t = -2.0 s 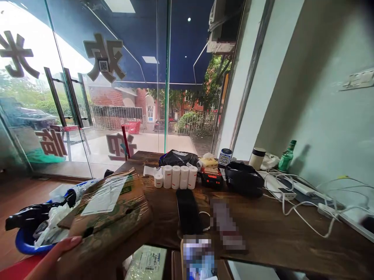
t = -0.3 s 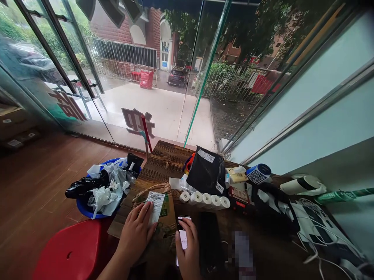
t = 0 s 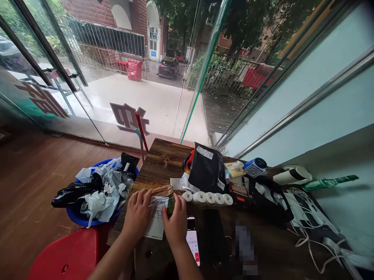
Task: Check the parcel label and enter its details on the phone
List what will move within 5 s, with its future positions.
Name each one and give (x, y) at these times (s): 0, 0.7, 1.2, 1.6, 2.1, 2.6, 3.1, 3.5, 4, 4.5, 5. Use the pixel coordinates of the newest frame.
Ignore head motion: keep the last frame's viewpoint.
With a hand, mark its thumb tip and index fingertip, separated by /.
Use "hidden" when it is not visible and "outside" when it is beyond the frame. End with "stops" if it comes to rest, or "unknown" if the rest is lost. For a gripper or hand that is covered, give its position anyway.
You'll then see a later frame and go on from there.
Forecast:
left hand: (153, 203)/(153, 193) (153, 194)/(154, 189) (148, 215)/(157, 210) (153, 224)/(163, 211) (153, 224)/(163, 208) (159, 227)/(164, 208) (166, 260)/(163, 209) (164, 267)/(164, 209) unknown
right hand: (166, 205)/(173, 194) (162, 211)/(157, 205) (163, 212)/(160, 197) (163, 208)/(159, 197) (198, 237)/(198, 228) (190, 260)/(195, 243) (189, 263)/(198, 243) (188, 266)/(199, 245) (185, 267)/(193, 242) (194, 279)/(194, 263) (189, 274)/(186, 256)

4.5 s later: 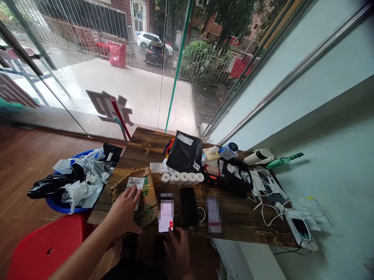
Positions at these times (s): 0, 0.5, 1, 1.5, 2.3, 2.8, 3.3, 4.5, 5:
left hand: (137, 232)/(140, 189) (137, 232)/(140, 189) (138, 232)/(140, 189) (137, 231)/(140, 189) (136, 231)/(140, 190) (138, 230)/(139, 193) (138, 230)/(137, 192) (129, 201)/(134, 188) (133, 201)/(135, 188)
right hand: (168, 240)/(168, 229) (164, 237)/(161, 225) (165, 234)/(163, 222) (167, 230)/(165, 219) (146, 208)/(143, 196) (140, 189)/(135, 179) (142, 188)/(137, 179) (139, 189)/(133, 185) (140, 188)/(136, 186)

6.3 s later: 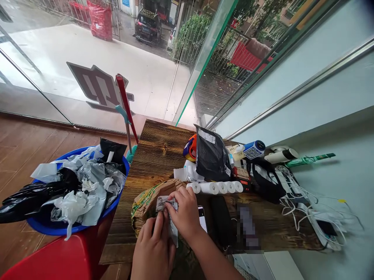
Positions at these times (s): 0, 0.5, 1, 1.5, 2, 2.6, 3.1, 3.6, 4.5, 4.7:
brown cardboard parcel with white label: (161, 220) (162, 221) (167, 223) (172, 234) (171, 234) (171, 234) (172, 235) (171, 234) (166, 227) (164, 223)
left hand: (164, 237)/(168, 215) (169, 235)/(165, 212) (169, 232)/(170, 209) (169, 233)/(169, 211) (171, 235)/(169, 211) (171, 234)/(169, 211) (172, 234)/(169, 210) (170, 234)/(169, 211) (168, 239)/(168, 214) (170, 241)/(168, 215)
right hand: (167, 201)/(169, 201) (167, 202)/(169, 199) (197, 210)/(196, 205) (217, 263)/(213, 250) (210, 277)/(205, 262) (209, 276)/(203, 261) (214, 266)/(210, 252) (206, 268)/(201, 253) (171, 208)/(168, 205) (168, 202)/(168, 199)

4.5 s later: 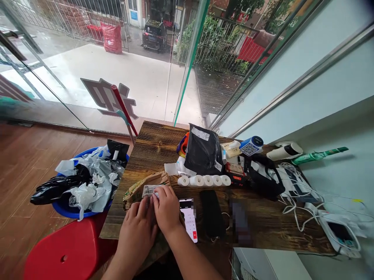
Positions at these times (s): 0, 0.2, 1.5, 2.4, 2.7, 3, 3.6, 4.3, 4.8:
right hand: (155, 194)/(152, 191) (154, 189)/(153, 187) (157, 191)/(153, 184) (192, 246)/(189, 234) (192, 244)/(189, 230) (194, 248)/(189, 238) (170, 214)/(166, 204) (160, 192)/(162, 191) (158, 187)/(161, 187)

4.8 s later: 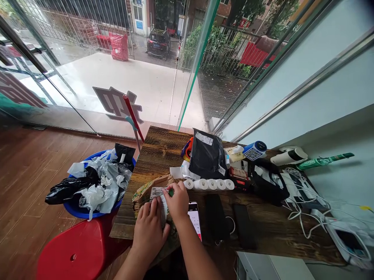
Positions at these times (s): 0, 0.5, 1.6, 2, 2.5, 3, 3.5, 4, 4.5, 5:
right hand: (165, 189)/(167, 190) (164, 192)/(167, 190) (195, 247)/(189, 235) (204, 223)/(200, 213) (171, 204)/(161, 191) (169, 203)/(160, 190) (198, 210)/(192, 197) (191, 250)/(188, 233) (191, 245)/(188, 229) (196, 245)/(200, 228)

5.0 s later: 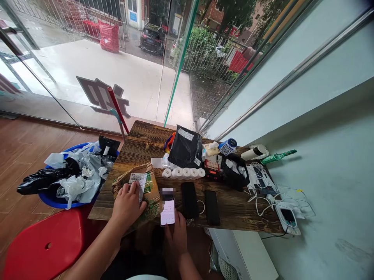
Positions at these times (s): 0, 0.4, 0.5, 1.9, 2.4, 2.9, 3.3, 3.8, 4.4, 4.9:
left hand: (143, 198)/(137, 181) (142, 198)/(137, 182) (143, 199)/(137, 182) (143, 199)/(137, 183) (138, 210)/(134, 193) (135, 219)/(130, 202) (136, 208)/(135, 193) (133, 203)/(135, 189) stops
right hand: (169, 223)/(174, 209) (163, 228)/(165, 212) (162, 227)/(167, 210) (167, 224)/(173, 206) (163, 231)/(165, 214) (164, 226)/(173, 209) (142, 201)/(136, 192) (136, 195)/(133, 186) (139, 186)/(138, 186) (138, 183)/(138, 181)

